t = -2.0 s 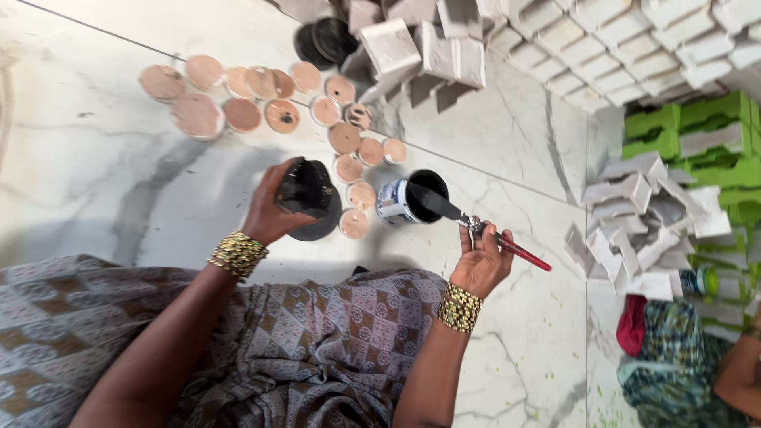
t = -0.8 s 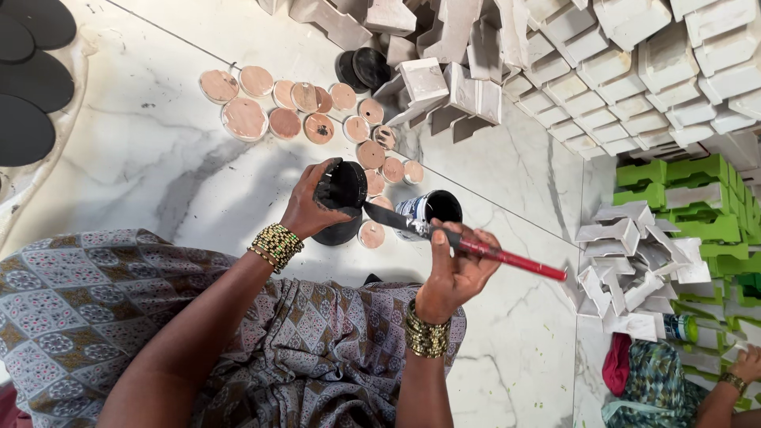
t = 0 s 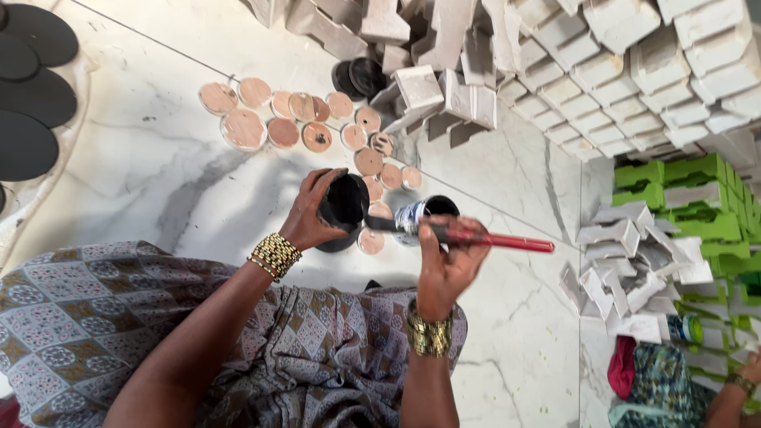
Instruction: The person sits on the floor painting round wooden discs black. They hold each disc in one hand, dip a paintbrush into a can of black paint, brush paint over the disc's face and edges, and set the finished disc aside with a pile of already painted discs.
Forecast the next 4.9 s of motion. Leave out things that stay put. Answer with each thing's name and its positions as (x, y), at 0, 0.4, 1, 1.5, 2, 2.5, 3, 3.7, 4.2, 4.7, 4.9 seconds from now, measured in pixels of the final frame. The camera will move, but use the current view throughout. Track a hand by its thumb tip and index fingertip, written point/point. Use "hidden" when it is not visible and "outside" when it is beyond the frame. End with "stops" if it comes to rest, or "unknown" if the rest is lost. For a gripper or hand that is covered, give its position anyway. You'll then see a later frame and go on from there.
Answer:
red-handled paintbrush: (458, 235) (464, 237) (456, 240) (460, 233) (457, 232) (484, 245) (478, 253) (485, 267) (479, 239) (486, 241) (476, 237)
black-painted wooden disc: (345, 200) (347, 200) (340, 194) (343, 198) (345, 202) (344, 202) (311, 211) (314, 218) (350, 208) (358, 203) (355, 202)
left hand: (345, 233)/(341, 170) (349, 230)/(344, 170) (347, 222)/(335, 170) (346, 225)/(336, 171) (349, 231)/(344, 171) (346, 233)/(342, 171) (315, 243)/(308, 186) (317, 250)/(314, 190) (348, 244)/(349, 179) (358, 239)/(356, 174) (356, 238)/(353, 172)
right hand: (426, 227)/(463, 217) (432, 223)/(473, 216) (427, 232)/(463, 224) (433, 225)/(474, 224) (427, 224)/(464, 218) (458, 233)/(498, 235) (456, 241)/(483, 243) (484, 263)/(506, 270) (478, 237)/(505, 233) (467, 230)/(506, 229) (455, 228)/(495, 222)

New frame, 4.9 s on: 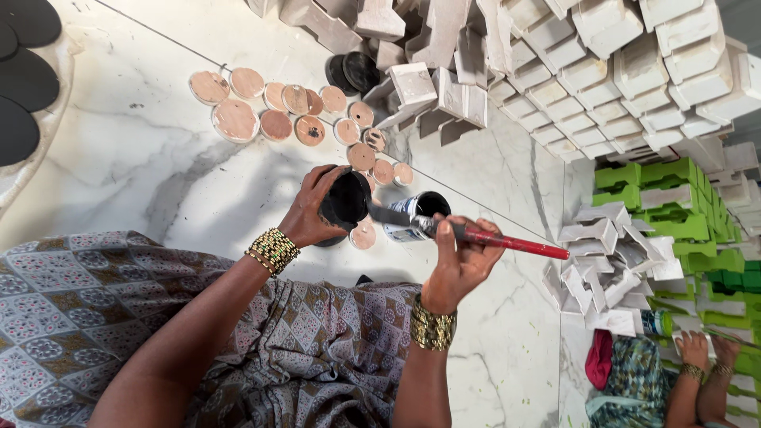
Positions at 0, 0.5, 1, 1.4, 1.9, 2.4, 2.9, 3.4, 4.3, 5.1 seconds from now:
red-handled paintbrush: (466, 233) (470, 239) (462, 228) (451, 234) (489, 244) (462, 246) (470, 243) (465, 226) (459, 238) (446, 219)
black-painted wooden disc: (346, 197) (345, 193) (341, 193) (341, 194) (314, 205) (297, 217) (329, 208) (345, 199) stops
left hand: (347, 233)/(345, 167) (345, 227)/(339, 164) (343, 223)/(336, 168) (343, 224)/(336, 170) (315, 238)/(314, 182) (297, 251)/(297, 192) (329, 242)/(330, 178) (345, 234)/(345, 170) (348, 232)/(343, 170) (345, 236)/(349, 176)
right hand: (446, 224)/(485, 219) (447, 231)/(488, 226) (437, 220)/(479, 219) (425, 228)/(463, 222) (473, 232)/(503, 236) (443, 234)/(468, 237) (480, 246)/(494, 244) (454, 224)/(486, 217) (427, 233)/(467, 221) (415, 212)/(451, 207)

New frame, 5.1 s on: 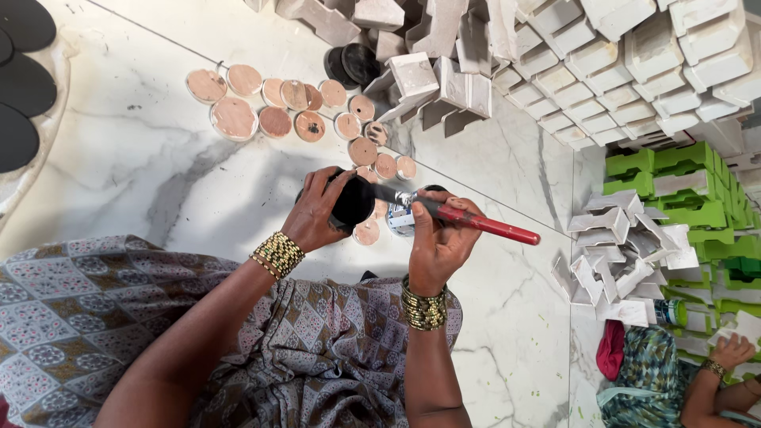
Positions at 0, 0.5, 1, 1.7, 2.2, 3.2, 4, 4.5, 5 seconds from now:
red-handled paintbrush: (449, 213) (468, 236) (463, 220) (451, 225) (456, 220) (460, 244) (446, 252) (475, 239) (474, 248)
black-painted wooden disc: (351, 199) (342, 186) (344, 196) (337, 187) (340, 194) (337, 188) (328, 175) (307, 186) (300, 192)
left hand: (349, 231)/(351, 170) (346, 220)/(336, 157) (346, 229)/(343, 165) (343, 218)/(335, 164) (321, 199)/(331, 183) (323, 194)/(335, 173) (316, 178)/(321, 173) (292, 194)/(294, 171) (294, 224)/(292, 175)
right hand: (418, 207)/(454, 200) (444, 229)/(484, 227) (437, 214)/(478, 209) (426, 220)/(466, 212) (432, 216)/(469, 211) (440, 240)/(476, 238) (422, 241)/(452, 242) (458, 229)/(483, 231) (457, 236)/(480, 240)

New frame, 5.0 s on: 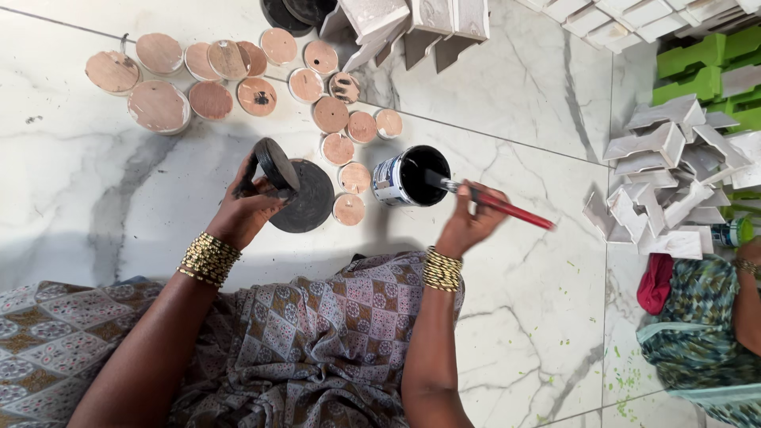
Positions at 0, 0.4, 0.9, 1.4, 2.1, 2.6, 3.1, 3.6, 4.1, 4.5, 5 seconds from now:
red-handled paintbrush: (485, 199) (489, 212) (472, 197) (456, 218) (433, 214) (430, 207) (393, 205) (416, 188) (438, 193) (431, 182) (445, 183)
black-painted wooden disc: (277, 165) (290, 169) (318, 159) (319, 152) (331, 161) (329, 161) (332, 159) (326, 159) (323, 157) (322, 153) (324, 143)
left hand: (277, 203)/(266, 146) (303, 203)/(285, 144) (333, 195)/(307, 124) (335, 189)/(305, 117) (338, 192)/(313, 126) (339, 191)/(292, 110) (341, 193)/(289, 110) (339, 193)/(277, 113) (330, 190)/(284, 109) (326, 188)/(294, 111) (323, 171)/(319, 129)
right hand: (464, 187)/(492, 188) (499, 210)/(504, 215) (453, 192)/(495, 187) (425, 210)/(472, 202) (399, 211)/(431, 198) (397, 199)/(434, 196) (364, 197)/(393, 190) (382, 177)/(419, 174) (409, 187)/(451, 180) (401, 176)/(443, 170) (421, 180)/(465, 171)

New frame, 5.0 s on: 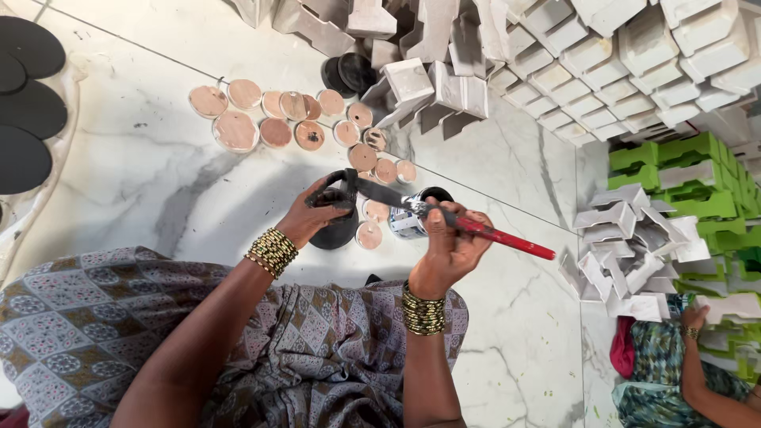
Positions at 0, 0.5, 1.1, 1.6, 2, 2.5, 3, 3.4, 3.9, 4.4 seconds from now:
red-handled paintbrush: (454, 220) (449, 236) (423, 249) (408, 255) (430, 249) (439, 249) (446, 235) (439, 274) (462, 230) (425, 227)
black-painted wooden disc: (347, 187) (337, 193) (332, 191) (331, 189) (323, 182) (327, 206) (326, 211) (326, 204) (315, 148) outside
left hand: (344, 209)/(344, 176) (327, 197)/(333, 183) (326, 191)/(327, 184) (321, 184)/(329, 183) (296, 175)/(329, 182) (301, 199)/(327, 196) (297, 203)/(327, 199) (298, 194)/(328, 191) (295, 144)/(312, 135) outside
right hand: (436, 215)/(470, 212) (424, 228)/(461, 228) (395, 240)/(426, 240) (379, 244)/(408, 244) (411, 239)/(441, 242) (416, 243)/(450, 242) (427, 224)/(459, 228) (404, 254)/(436, 260) (452, 225)/(479, 229) (420, 216)/(442, 223)

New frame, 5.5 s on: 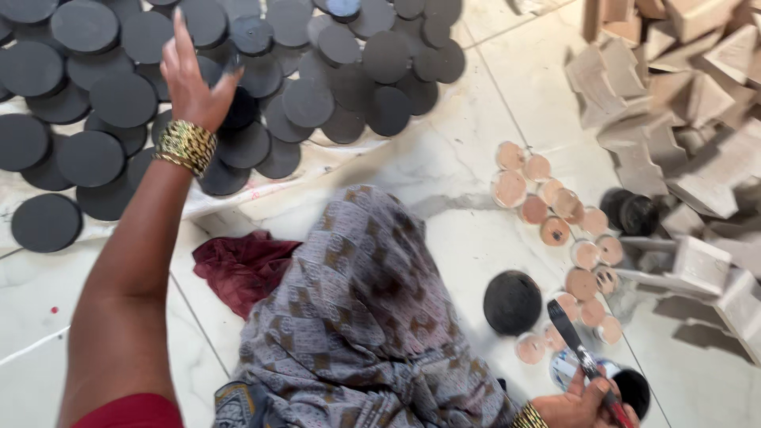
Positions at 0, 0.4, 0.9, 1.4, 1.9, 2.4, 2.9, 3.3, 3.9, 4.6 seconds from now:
red-handled paintbrush: (593, 372) (636, 427) outside outside outside (590, 382) (548, 318) (549, 336) (626, 426) (625, 378)
bare wooden disc with black smudges: (580, 283) (580, 283) (563, 280) (562, 280) (553, 272) (492, 249) (510, 211) (510, 210) (505, 281) (518, 270)
left hand: (238, 79)/(173, 15) (448, 184)/(459, 129) (540, 286)/(567, 264) (537, 285)/(551, 261) (532, 284)/(552, 248) (479, 220)/(489, 234) (498, 205)/(495, 199) (493, 202)/(494, 192) (505, 266)/(497, 264) (493, 274)/(517, 250)
right hand: (609, 372)/(628, 398) (626, 407)/outside outside outside outside (586, 382)/(609, 401) (557, 311)/(575, 320) (561, 343)/(576, 347) outside (608, 360)/(649, 382)

